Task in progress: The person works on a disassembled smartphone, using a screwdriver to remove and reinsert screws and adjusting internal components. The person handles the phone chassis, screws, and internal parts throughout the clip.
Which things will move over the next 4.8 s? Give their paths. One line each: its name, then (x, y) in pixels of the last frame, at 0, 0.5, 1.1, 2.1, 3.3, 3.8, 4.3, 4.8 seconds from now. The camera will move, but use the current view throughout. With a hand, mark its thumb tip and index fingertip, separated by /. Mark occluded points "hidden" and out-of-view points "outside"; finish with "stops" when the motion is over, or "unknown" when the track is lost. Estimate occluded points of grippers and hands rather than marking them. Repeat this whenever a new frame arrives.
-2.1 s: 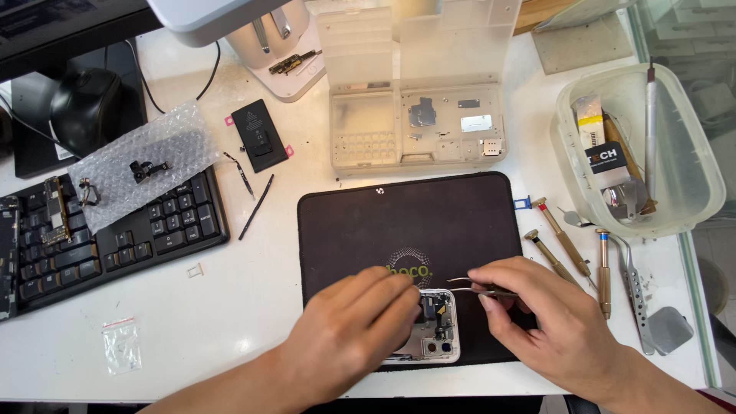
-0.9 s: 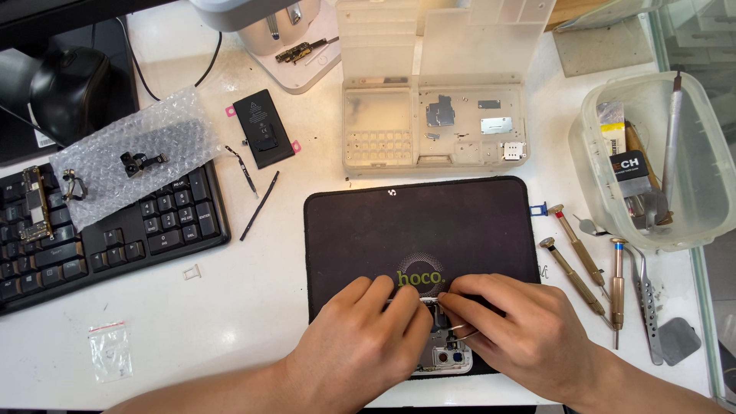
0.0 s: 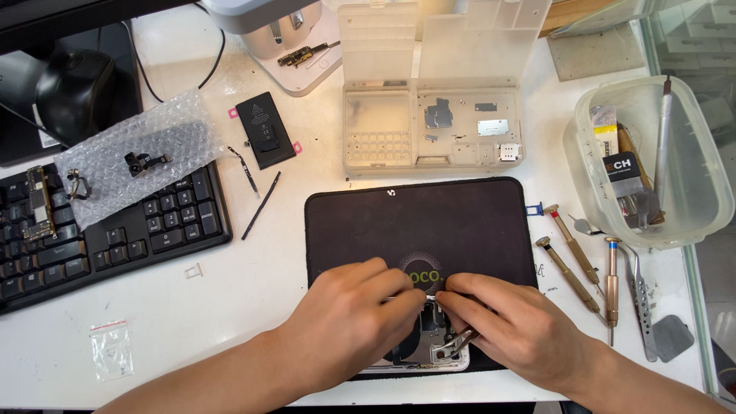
curved metal tweezers: (474, 331) (474, 325) (505, 304) (493, 305) (474, 299) (472, 300) (496, 360) (478, 372)
left hand: (407, 323)/(408, 309) (416, 311)/(411, 311) (403, 320)/(420, 310) (408, 300)/(409, 291) (407, 318)/(406, 306) (386, 342)/(409, 306) (400, 350)/(407, 310) (402, 350)/(408, 314)
right hand: (452, 321)/(444, 294) (450, 315)/(447, 293) (474, 301)/(465, 280) (458, 306)/(453, 290) (446, 307)/(443, 289) (444, 307)/(439, 290) (454, 347)/(432, 322) (449, 349)/(433, 308)

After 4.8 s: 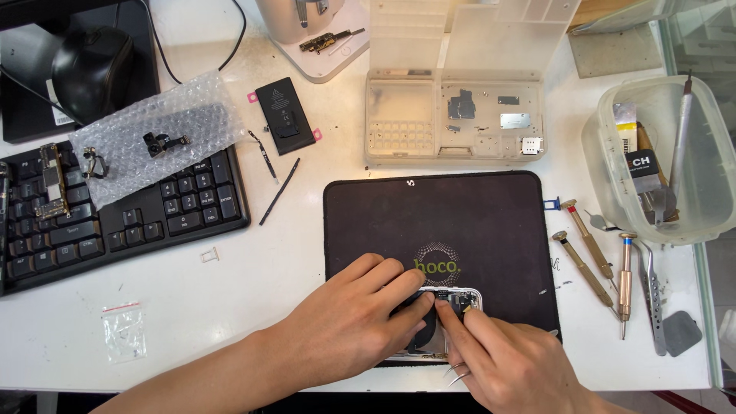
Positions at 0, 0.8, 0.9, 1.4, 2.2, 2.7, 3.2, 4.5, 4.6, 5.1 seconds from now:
curved metal tweezers: (488, 361) (497, 368) (498, 372) (497, 354) (524, 359) (540, 322) (528, 322) (561, 319) (567, 328) (605, 338)
left hand: (417, 337)/(424, 302) (413, 338)/(422, 301) (414, 333)/(423, 299) (418, 336)/(427, 302) (417, 336)/(428, 302) (426, 346)/(431, 304) (420, 377)/(424, 302) (417, 366)/(420, 294) (416, 365)/(417, 297) (423, 363)/(422, 293)
right hand: (459, 339)/(444, 299) (447, 342)/(444, 308) (452, 343)/(446, 314) (450, 330)/(440, 302) (473, 325)/(468, 301) (464, 302)/(460, 286) (466, 308)/(467, 290) (506, 310)/(503, 273) (512, 310)/(508, 277) (573, 328)/(581, 298)

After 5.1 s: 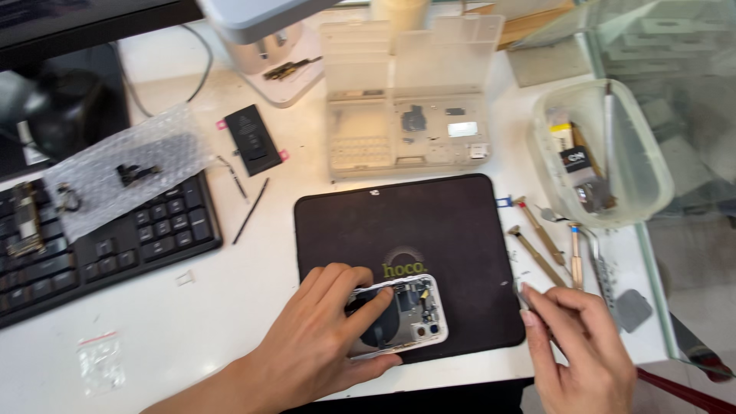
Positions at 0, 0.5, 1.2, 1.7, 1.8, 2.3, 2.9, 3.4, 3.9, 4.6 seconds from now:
white smartphone chassis: (382, 317) (399, 305) (403, 280) (405, 294) (406, 295) (411, 282) (416, 275) (413, 287) (407, 295) (407, 291)
curved metal tweezers: (543, 320) (551, 309) (548, 301) stops
brass precision screwdriver with dark cap: (538, 258) (538, 258) (536, 252) (482, 147) (446, 132) (394, 131) (389, 137) (386, 138) (446, 266) (438, 259)
left hand: (389, 364)/(384, 297) (412, 351)/(385, 286) (438, 314)/(377, 281) (415, 329)/(376, 291) (406, 325)/(377, 293) (357, 308)/(380, 274) (375, 302)/(386, 278) (366, 306)/(383, 276) (386, 309)/(376, 288) (385, 300)/(379, 285)
right hand: (526, 316)/(529, 288) (537, 309)/(541, 281) (531, 256)/(534, 237) (516, 125)/(501, 122) (452, 130)/(455, 115) (380, 139)/(408, 72) (377, 144)/(394, 98) (374, 148)/(389, 98) (442, 266)/(459, 208) (433, 262)/(448, 211)

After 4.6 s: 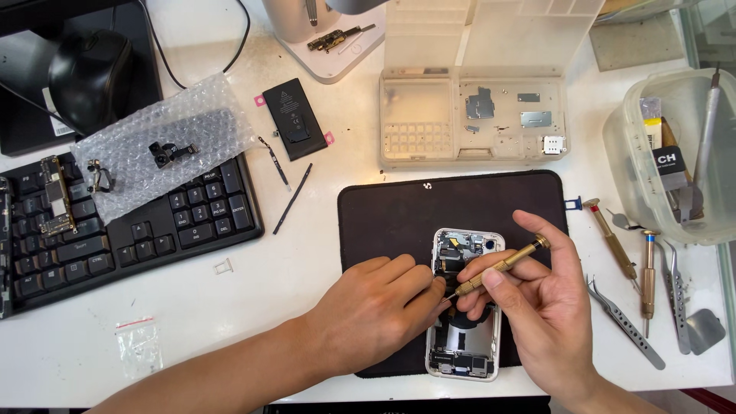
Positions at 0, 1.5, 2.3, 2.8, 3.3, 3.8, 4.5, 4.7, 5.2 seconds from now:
white smartphone chassis: (466, 305) (465, 307) (473, 299) (478, 288) (478, 293) stops
brass precision screwdriver with dark cap: (497, 268) (496, 271) (525, 244) (523, 250) (521, 243) (514, 245) (541, 228) stops
left hand: (440, 313)/(433, 296) (442, 317)/(436, 296) (424, 322)/(446, 279) (435, 287)/(456, 244) (435, 298)/(453, 255) (438, 300)/(454, 254) (437, 302)/(452, 258) stops
right hand: (496, 274)/(516, 216) (492, 277)/(513, 222) (524, 246)/(534, 238) (512, 255)/(528, 248) (503, 257)/(508, 235) (498, 261)/(500, 239) (526, 235)/(526, 218) stops

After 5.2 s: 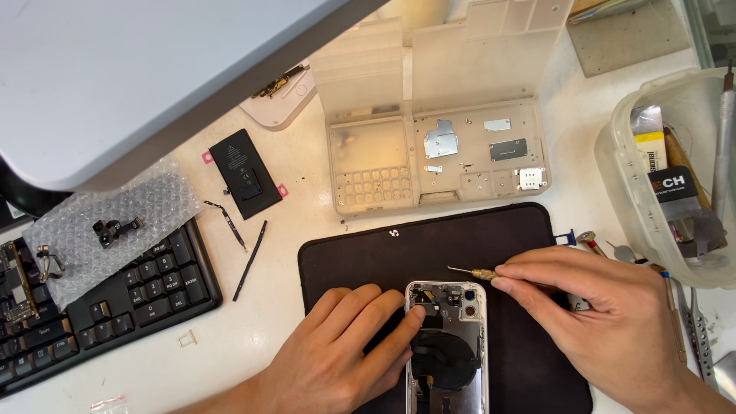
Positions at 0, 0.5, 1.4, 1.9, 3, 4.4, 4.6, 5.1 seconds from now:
brass precision screwdriver with dark cap: (524, 283) (524, 285) (516, 295) (487, 307) (485, 307) stops
right hand: (511, 288)/(506, 270) (509, 290)/(505, 273) (501, 299)/(499, 284) (468, 322)/(467, 303) (463, 322)/(466, 299) (465, 325)/(464, 300) stops

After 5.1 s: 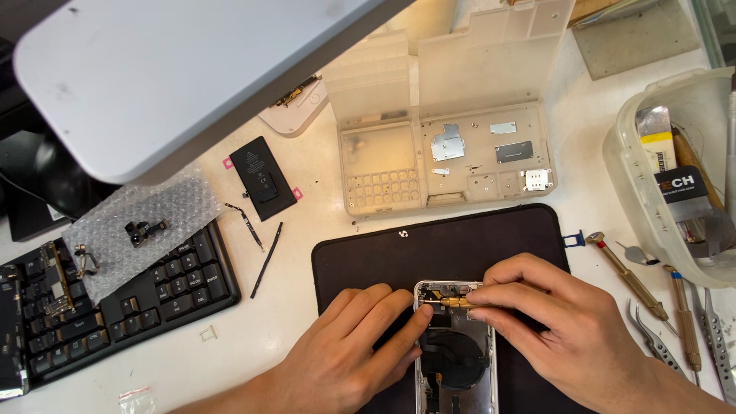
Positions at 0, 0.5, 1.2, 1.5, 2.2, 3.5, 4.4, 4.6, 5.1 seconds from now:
right hand: (476, 324)/(474, 297) (476, 317)/(473, 295) (473, 319)/(469, 300) (468, 323)/(463, 289) (476, 319)/(469, 299) (472, 302)/(470, 285) (474, 299)/(475, 289) (479, 307)/(480, 297) (473, 308)/(477, 300)

